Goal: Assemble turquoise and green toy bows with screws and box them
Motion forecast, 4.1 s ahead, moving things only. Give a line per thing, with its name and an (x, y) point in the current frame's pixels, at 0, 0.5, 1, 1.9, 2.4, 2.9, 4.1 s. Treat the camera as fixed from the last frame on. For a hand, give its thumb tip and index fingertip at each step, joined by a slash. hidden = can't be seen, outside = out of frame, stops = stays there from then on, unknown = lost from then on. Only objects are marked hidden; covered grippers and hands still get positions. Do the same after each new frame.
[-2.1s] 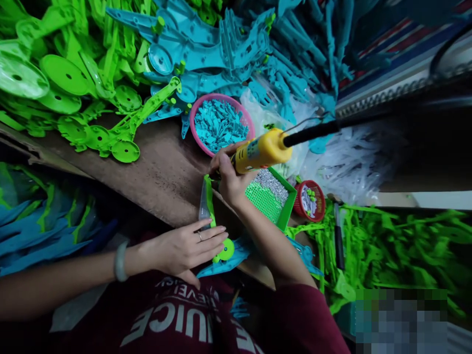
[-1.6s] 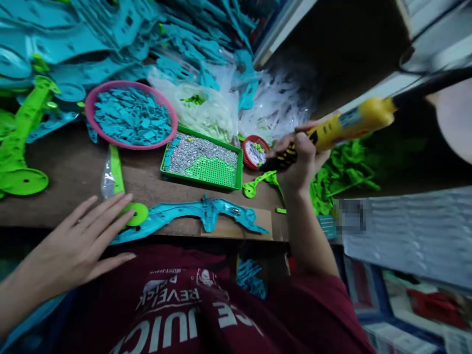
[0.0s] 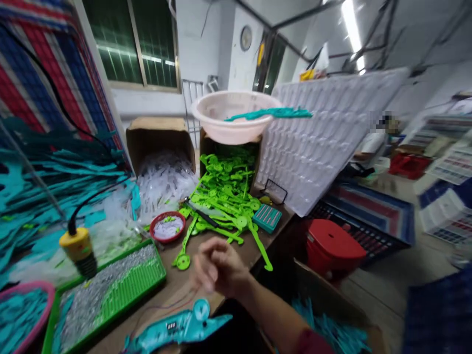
green bow limb half, ribbed inner side: (260, 246) (260, 246) (260, 246) (261, 234) (251, 252) outside outside
right hand: (204, 271)/(187, 265) (195, 322)/(185, 298) (221, 269)/(221, 275) (258, 262)/(258, 259) (261, 266)/(257, 256) (232, 275)/(239, 279) outside

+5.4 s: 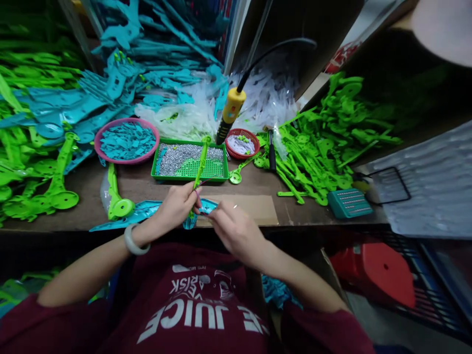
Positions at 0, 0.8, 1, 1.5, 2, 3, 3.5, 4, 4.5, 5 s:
green bow limb half, ribbed inner side: (199, 175) (213, 199) (212, 200) (209, 205) (213, 199) (228, 201) (307, 186) (263, 207) (257, 208) (256, 207)
left hand: (202, 191)/(204, 199) (218, 221)/(218, 227) (217, 218)/(216, 228) (219, 203)/(216, 223) (214, 206)/(211, 222) (227, 211)/(226, 221) (245, 211)/(249, 212) (234, 231)/(233, 233) (243, 227)/(237, 232) (241, 221)/(238, 224)
right hand: (214, 216)/(210, 221) (225, 193)/(226, 195) (228, 197)/(221, 198) (220, 203)/(216, 199) (221, 200)/(220, 201) (229, 203)/(225, 200) (333, 179)/(331, 187) (277, 193)/(280, 198) (270, 193)/(273, 198) (265, 203)/(266, 200)

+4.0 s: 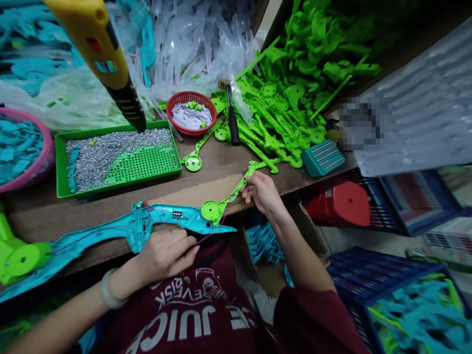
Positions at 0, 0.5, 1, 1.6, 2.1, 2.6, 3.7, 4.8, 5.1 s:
green bow limb half, ribbed inner side: (230, 197) (224, 199) (219, 202) (217, 200) (217, 195) (213, 199) (216, 195) (216, 190) (218, 189)
turquoise bow body with wires: (133, 226) (133, 226) (133, 226) (133, 226) (133, 226) (133, 226) (111, 226) (115, 237) (120, 234)
left hand: (195, 244)/(196, 245) (202, 240)/(195, 250) (202, 228)/(201, 230) (201, 225)/(200, 228) (192, 217)/(191, 223) (185, 217)/(184, 222) (174, 221)/(169, 225) (166, 223)/(177, 218) (180, 232)/(181, 221)
right hand: (242, 176)/(247, 180) (234, 177)/(240, 181) (229, 193)/(230, 190) (217, 212)/(215, 213) (206, 206)/(206, 210) (203, 215)/(205, 219) (194, 226)/(193, 223) (183, 226)/(182, 223) (190, 216)/(191, 220)

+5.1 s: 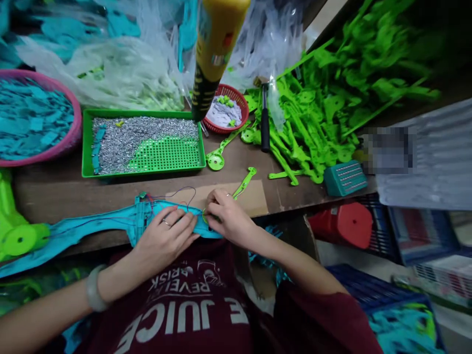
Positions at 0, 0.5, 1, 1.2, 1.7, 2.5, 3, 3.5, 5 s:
green bow limb half, ribbed inner side: (237, 191) (229, 196) (229, 196) (229, 196) (236, 198) (236, 191) (236, 189) (236, 188) (241, 181)
clear plastic blade insert: hidden (272, 87) (296, 160) (307, 193) (245, 196) (241, 192) (248, 188) stops
green bow limb cover half: hidden hidden hidden hidden hidden hidden hidden outside (228, 203)
turquoise bow body with wires: (134, 218) (138, 209) stops
left hand: (197, 229)/(198, 217) (195, 226)/(198, 213) (201, 228)/(202, 215) (208, 225)/(202, 214) (210, 222)/(215, 208) (201, 220)/(232, 208) unknown
right hand: (206, 213)/(207, 217) (251, 132)/(251, 134) unknown

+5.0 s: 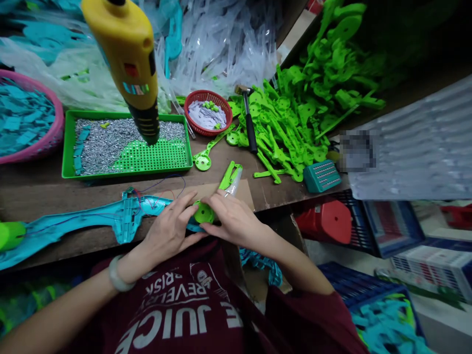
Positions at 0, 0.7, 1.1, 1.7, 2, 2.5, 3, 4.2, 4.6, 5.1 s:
yellow electric screwdriver: (131, 67) (131, 67) (131, 67) (131, 67) (131, 67) (174, 59) (200, 76) (290, 77) (277, 134) (279, 127)
clear plastic blade insert: (234, 185) (234, 185) (232, 204) (228, 206) (220, 205) (215, 199) (215, 199) (210, 194) (212, 196) (204, 201)
green bow limb cover half: (215, 202) (218, 198) (222, 202) (227, 196) (220, 195) (204, 200) (204, 200) (204, 188) (208, 190) (197, 197)
left hand: (203, 229)/(200, 207) (204, 233)/(205, 215) (198, 232)/(203, 223) (226, 204)/(221, 209) (221, 201)/(216, 206) (152, 154)/(163, 157) (150, 151)/(163, 152) (177, 231)/(195, 214) (178, 230)/(196, 214) (181, 234)/(191, 216)
right hand: (200, 223)/(201, 209) (222, 194)/(227, 188) (247, 167)/(241, 169) (241, 176)/(238, 177) (226, 186)/(228, 185) (138, 84)/(145, 70) (155, 87)/(171, 75) (242, 86)/(251, 83) (243, 130)/(253, 134) unknown

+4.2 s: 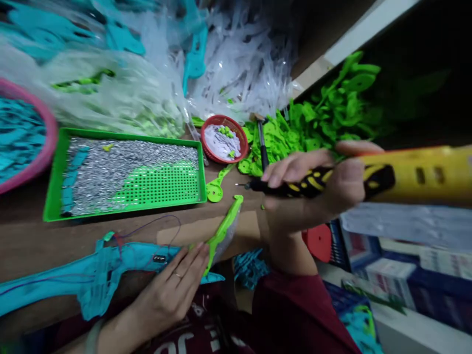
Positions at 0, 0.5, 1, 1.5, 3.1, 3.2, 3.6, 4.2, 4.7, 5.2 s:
yellow electric screwdriver: (383, 177) (311, 189) (315, 183) (318, 177) (260, 118) (299, 115) (226, 125) (255, 124) (274, 149) (298, 181)
clear plastic blade insert: (227, 238) (229, 239) (220, 246) (223, 238) hidden (223, 234) (220, 234) (222, 233) (224, 229) (226, 229)
green bow limb cover half: (221, 231) (224, 232) (213, 242) (219, 230) hidden (215, 231) (210, 232) (214, 231) (218, 226) (216, 231)
right hand: (307, 159)/(316, 155) (274, 178)/(280, 180) unknown

